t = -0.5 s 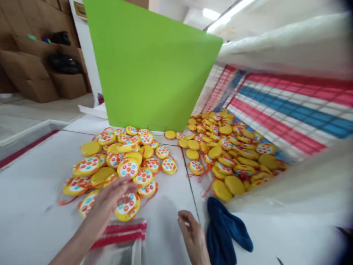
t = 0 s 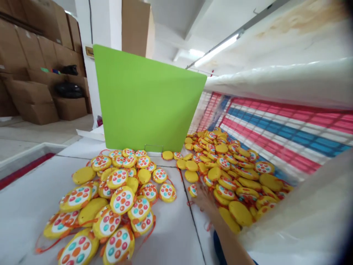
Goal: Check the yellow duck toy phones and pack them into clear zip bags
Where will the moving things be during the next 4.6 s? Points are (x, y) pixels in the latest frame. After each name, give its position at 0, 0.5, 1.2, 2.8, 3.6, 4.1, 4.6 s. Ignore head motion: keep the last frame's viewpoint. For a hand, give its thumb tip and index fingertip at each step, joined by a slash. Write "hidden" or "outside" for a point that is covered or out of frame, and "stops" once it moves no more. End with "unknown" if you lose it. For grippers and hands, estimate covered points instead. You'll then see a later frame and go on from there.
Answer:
yellow duck toy phone: (194, 191) (180, 236) outside (158, 174) stops
yellow duck toy phone: (191, 177) (191, 177) (191, 177) (191, 177) (187, 176) (160, 263) outside
right hand: (196, 197)/(196, 183) (188, 255)/(179, 214) outside/(166, 251) (186, 222)/(184, 221) (189, 178)/(188, 176) (169, 264)/(163, 247) outside

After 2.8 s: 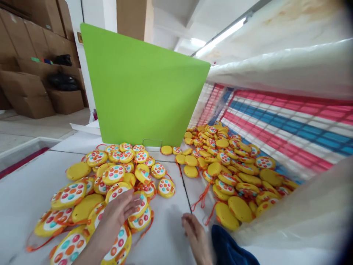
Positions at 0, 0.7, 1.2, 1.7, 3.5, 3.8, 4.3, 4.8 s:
yellow duck toy phone: (191, 172) (186, 171) outside outside hidden hidden hidden hidden
yellow duck toy phone: (118, 245) (118, 245) (118, 245) (118, 245) (118, 245) (118, 245) (116, 244) outside
right hand: (184, 218)/(182, 217) (188, 173)/(187, 171) outside/(159, 247) outside outside outside outside/(108, 244) (150, 263)/(154, 244)

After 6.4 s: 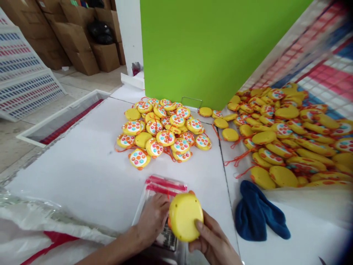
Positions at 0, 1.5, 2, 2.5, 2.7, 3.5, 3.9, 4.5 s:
yellow duck toy phone: (186, 216) (171, 235) (169, 236) (173, 232) (171, 233) (170, 232) (170, 230) (172, 230)
clear zip bag: (162, 217) (164, 229) (165, 231) (167, 229) (165, 229) (163, 229) (163, 227) (165, 230)
pink bag seal strip: hidden hidden hidden hidden hidden (207, 206) (211, 202) (221, 200)
left hand: (172, 209)/(176, 209) (166, 194)/(164, 201) (167, 202)/(167, 212) (162, 198)/(163, 208) (164, 199)/(165, 208) (158, 197)/(158, 203) (158, 198)/(157, 202) (156, 198)/(157, 201)
right hand: (196, 217)/(187, 202) (178, 206)/(175, 211) (167, 201)/(164, 205) (228, 209)/(226, 206) (216, 206)/(213, 203) (225, 209)/(224, 210) (219, 209)/(215, 204) (192, 209)/(190, 212)

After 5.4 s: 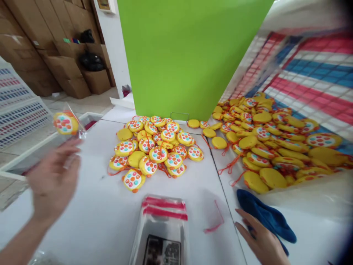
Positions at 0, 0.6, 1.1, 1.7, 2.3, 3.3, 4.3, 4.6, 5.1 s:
yellow duck toy phone: (174, 160) (176, 164) (192, 220) (176, 213) (172, 225) (167, 263) (171, 258) (171, 254) (169, 255)
clear zip bag: (162, 234) (164, 220) (163, 237) (163, 241) (162, 242) (161, 257) (164, 255) stops
pink bag seal strip: hidden hidden hidden hidden hidden hidden (208, 238) (218, 237) (218, 237)
left hand: (97, 163)/(99, 157) (168, 227)/(171, 223) (163, 230)/(169, 211) (171, 235)/(176, 232) (149, 218)/(151, 217) (159, 224)/(162, 235) (156, 221)/(158, 224) (155, 221)/(157, 222) (151, 231)/(144, 235)
right hand: (237, 221)/(233, 211) (181, 169)/(178, 159) (198, 227)/(192, 208) (183, 221)/(182, 200) (180, 226)/(176, 211) (165, 220)/(161, 226) (215, 228)/(212, 225) (187, 224)/(189, 227) (200, 220)/(196, 225)

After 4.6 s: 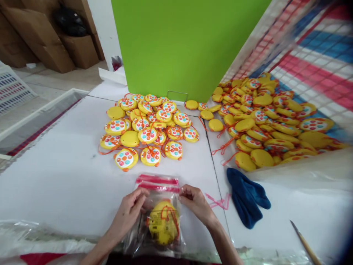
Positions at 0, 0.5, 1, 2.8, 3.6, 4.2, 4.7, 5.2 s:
yellow duck toy phone: (164, 222) (162, 223) outside hidden hidden hidden hidden hidden
yellow duck toy phone: (173, 150) (173, 150) (178, 155) (175, 218) (165, 186) (159, 182) (157, 183) (159, 186)
clear zip bag: (158, 222) (156, 223) outside hidden hidden hidden hidden hidden
thin craft knife: (306, 244) (306, 244) hidden (279, 235) (222, 222) (201, 211) (198, 214) (197, 210)
left hand: (148, 196)/(151, 196) (145, 204)/(138, 208) (113, 187)/(115, 177) (173, 195)/(172, 190) (164, 170)/(161, 165) (156, 171)/(154, 164) (154, 172)/(151, 164) (159, 173)/(158, 170)
right hand: (180, 197)/(181, 200) (192, 194)/(188, 198) (176, 163)/(177, 147) (264, 228)/(262, 218) (182, 197)/(182, 206) (178, 194)/(178, 201) (175, 194)/(175, 205) (179, 193)/(178, 198)

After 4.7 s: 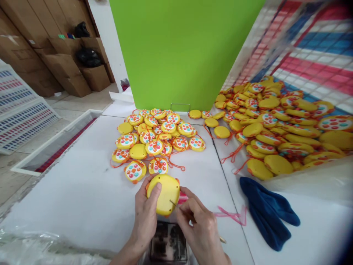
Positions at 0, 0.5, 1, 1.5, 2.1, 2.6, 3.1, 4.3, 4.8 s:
yellow duck toy phone: (163, 194) (166, 197) (167, 197) (167, 198) (167, 200) (165, 203) (165, 199) (165, 206) (166, 207)
thin craft knife: (197, 220) (198, 217) (200, 220) (199, 224) (198, 223) (198, 222) (192, 228) (193, 232) (193, 226)
left hand: (160, 183)/(158, 175) (165, 184)/(164, 181) (170, 184)/(169, 179) (171, 185)/(170, 180) (170, 187)/(171, 181) (171, 192)/(171, 187) (167, 182)/(169, 181) (169, 189)/(171, 189) (170, 189)/(171, 189)
right hand: (182, 205)/(183, 217) (186, 204)/(185, 210) (183, 207)/(184, 216) (181, 210)/(184, 221) (180, 210)/(184, 222) (182, 206)/(183, 217) (175, 214)/(179, 228) (178, 219)/(182, 232) (177, 215)/(181, 227)

